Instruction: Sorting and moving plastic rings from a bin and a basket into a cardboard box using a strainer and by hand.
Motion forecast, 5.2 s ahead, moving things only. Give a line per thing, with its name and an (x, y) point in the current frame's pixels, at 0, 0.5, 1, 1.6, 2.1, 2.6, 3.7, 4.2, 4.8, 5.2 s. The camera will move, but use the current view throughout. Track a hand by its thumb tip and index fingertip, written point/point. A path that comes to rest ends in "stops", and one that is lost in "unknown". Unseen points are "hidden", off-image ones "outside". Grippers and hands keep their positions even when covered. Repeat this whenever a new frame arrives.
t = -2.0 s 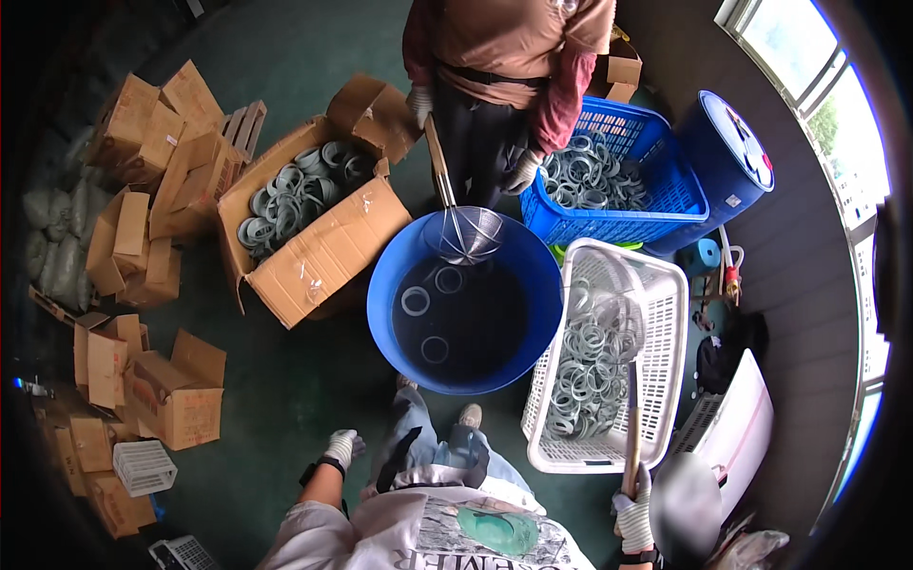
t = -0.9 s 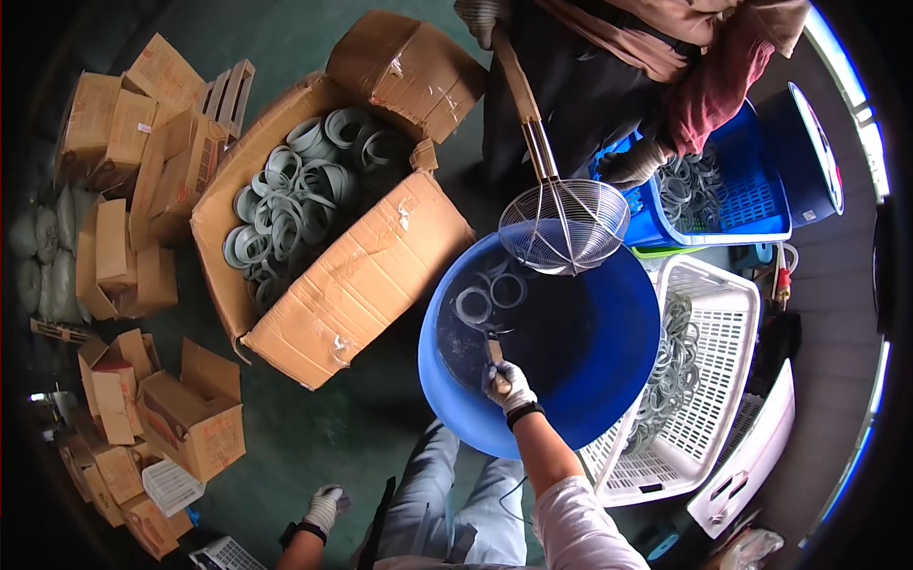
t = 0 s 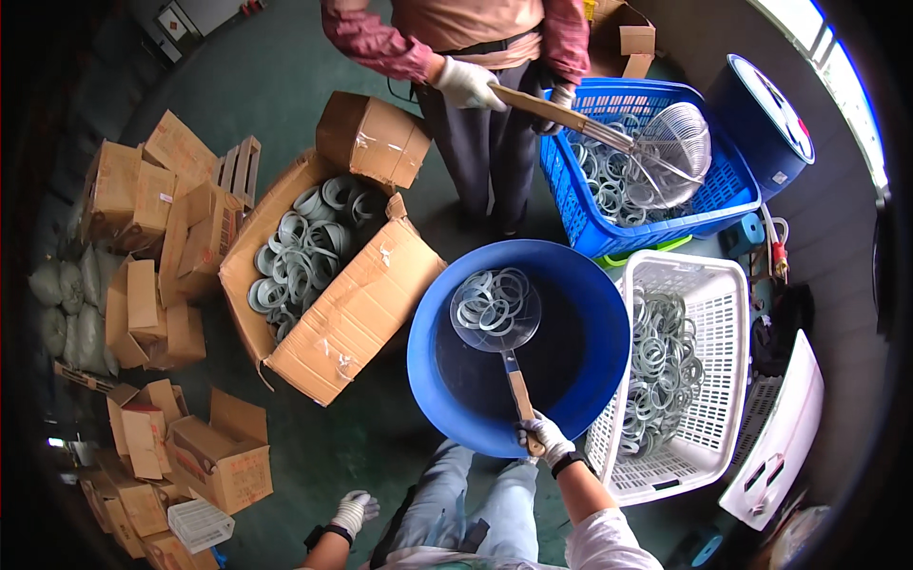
wire strainer with wooden handle: (506, 348) (536, 396) (566, 402) (592, 411) (725, 399) (715, 419) (628, 434) (628, 434) (628, 434) hidden
small batch of loose plastic rings: (492, 301) (516, 337) (553, 354) (588, 370) (726, 365) (707, 388) hidden hidden hidden hidden
left hand: (367, 494)/(365, 491) (393, 489)/(390, 485) (412, 496)/(410, 491) (418, 498)/(415, 493) (444, 488)/(439, 483) (425, 499)/(420, 494) (413, 506)/(407, 502) (413, 503)/(408, 497) (345, 506)/(344, 507) (342, 498)/(342, 498)
right hand: (523, 424)/(521, 411) (573, 517)/(567, 496) (610, 519)/(603, 497) (636, 523)/(629, 503) (701, 518)/(717, 493) (685, 517)/(705, 495) (595, 510)/(612, 497) (613, 484)/(618, 475) (542, 473)/(542, 466) (462, 439)/(464, 424)

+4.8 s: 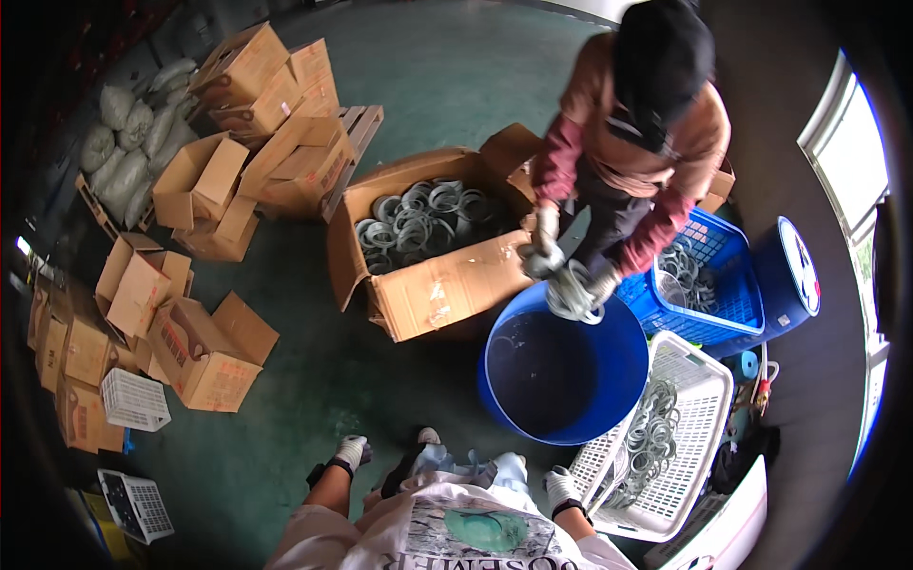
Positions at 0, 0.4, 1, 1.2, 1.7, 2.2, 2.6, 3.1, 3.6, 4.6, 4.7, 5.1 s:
bunch of grey plastic rings: hidden hidden (449, 203) (449, 203) (445, 210) (456, 218) (468, 183) (547, 319) (546, 357) hidden hidden hidden
left hand: (364, 438)/(363, 438) (353, 434)/(352, 434) (325, 379)/(327, 383) (318, 389)/(319, 394) (291, 367)/(291, 374) (305, 371)/(304, 376) (322, 354)/(322, 357) (330, 342)/(329, 342) (326, 341)/(324, 340) (315, 352)/(317, 357) (314, 353)/(315, 358) (304, 355)/(306, 364)
right hand: (547, 472)/(549, 467) (518, 405)/(521, 395) (464, 237)/(476, 237) (462, 239)/(481, 239) (458, 237)/(464, 230) (472, 239)/(476, 233) (488, 217)/(496, 211) (559, 364)/(569, 360) (557, 397)/(566, 398) (436, 255)/(436, 238) (436, 254)/(434, 236) (418, 250)/(413, 233)

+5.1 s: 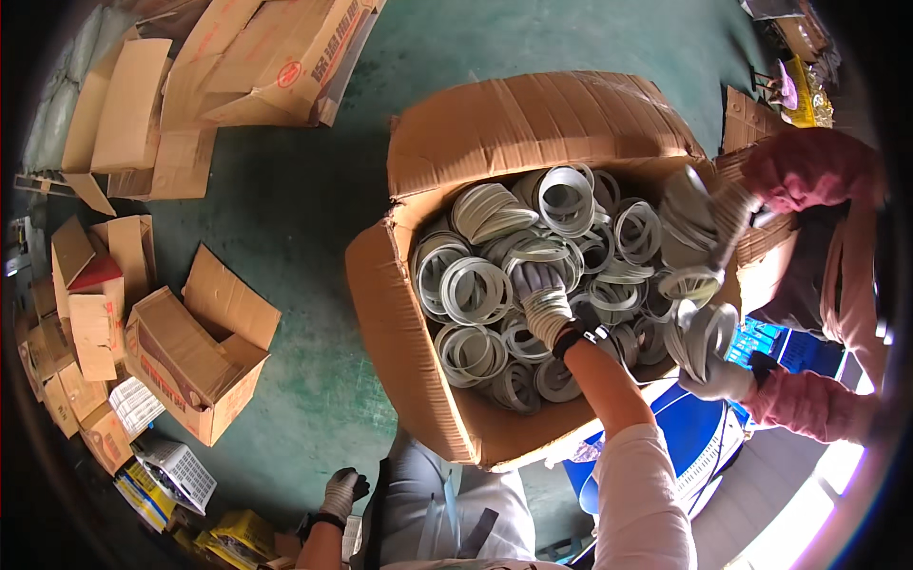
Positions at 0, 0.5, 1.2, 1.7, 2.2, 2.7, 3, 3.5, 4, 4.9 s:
bunch of grey plastic rings: (536, 265) (538, 267) (535, 279) (530, 274) (570, 312) (658, 422) (691, 499) (661, 509) (662, 497) (690, 475)
left hand: (354, 474)/(354, 469) (351, 472)/(351, 468) (348, 468)/(346, 464) (346, 465)/(344, 461) (360, 467)/(357, 461) (378, 470)/(372, 461) (391, 463)/(387, 459) (409, 454)/(403, 445) (402, 459)/(396, 451) (392, 464)/(386, 455)
right hand: (524, 298)/(518, 263) (527, 305)/(527, 267) (516, 297)/(509, 276) (515, 294)/(512, 269) (555, 296)/(587, 275) (651, 408)/(655, 379) (683, 484)/(682, 464) (651, 508)/(650, 500) (657, 494)/(655, 488) (697, 478)/(690, 472)

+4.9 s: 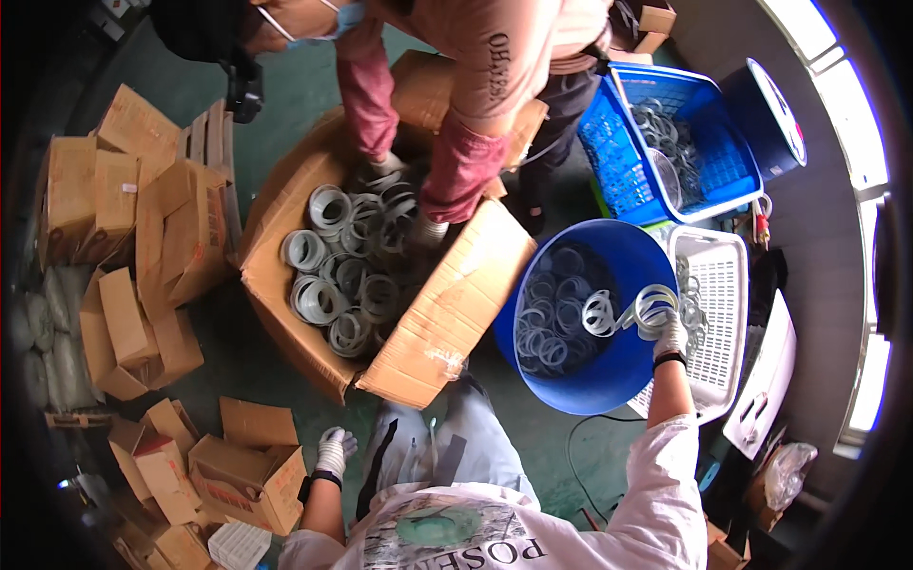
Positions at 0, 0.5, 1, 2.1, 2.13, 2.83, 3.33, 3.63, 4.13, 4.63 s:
bunch of grey plastic rings: (349, 333) (349, 333) (366, 337) (367, 319) (365, 316) (479, 344) (643, 349) (635, 345) (611, 354) (639, 359)
left hand: (341, 429)/(339, 427) (351, 437)/(349, 436) (336, 473)/(340, 473) (331, 460)/(333, 459) (332, 459)/(333, 458) (342, 437)/(340, 434) (352, 427)/(350, 424) stops
right hand: (672, 309)/(667, 310) (482, 321)/(482, 289) (368, 334)/(386, 300) (370, 309)/(374, 292) (369, 306)/(373, 286) (502, 323)/(487, 310) (653, 363)/(653, 357) (642, 351)/(638, 346) (622, 350)/(624, 345) (650, 372)/(666, 354)

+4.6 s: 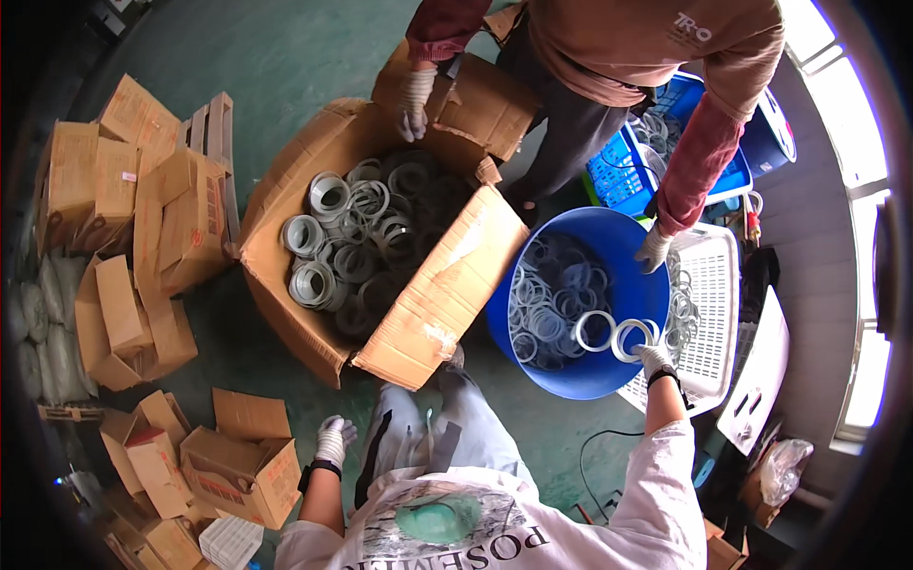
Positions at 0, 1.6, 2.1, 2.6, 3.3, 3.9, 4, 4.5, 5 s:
bunch of grey plastic rings: (312, 284) (355, 291) (340, 279) (342, 289) (535, 361) (651, 333) (639, 324) (629, 318) (647, 355)
left hand: (340, 418)/(338, 415) (325, 452)/(328, 453) (306, 445)/(309, 445) (175, 518)/(168, 526) (302, 436)/(302, 431) (318, 432)/(316, 431) (315, 436)/(312, 435) (319, 431)/(315, 428) (328, 428)/(325, 423)
right hand: (638, 352)/(653, 335) (382, 292)/(375, 281) (362, 285)/(364, 282) (360, 303)/(356, 292) (512, 308)/(504, 278) (632, 333)/(632, 329) (632, 329)/(632, 325) (643, 310)/(637, 308) (652, 356)/(659, 348)

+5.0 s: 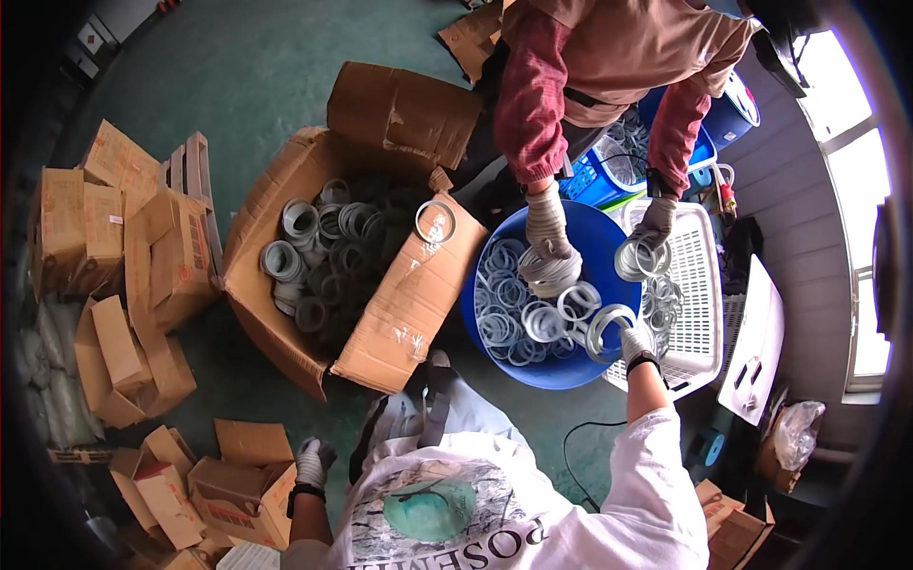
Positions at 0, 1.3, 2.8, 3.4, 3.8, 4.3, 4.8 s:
bunch of grey plastic rings: hidden (338, 335) (326, 335) (434, 300) (576, 297) (576, 325) (574, 349)
left hand: (316, 441)/(313, 436) (322, 474)/(330, 478) (322, 467)/(328, 468) (325, 443)/(325, 445) (329, 429)/(327, 426) stops
right hand: (621, 334)/(628, 325) (347, 348)/(337, 339) (325, 346)/(336, 344) (440, 307)/(441, 283) (602, 298)/(599, 292) (588, 311)/(584, 311) (609, 334)/(620, 311)

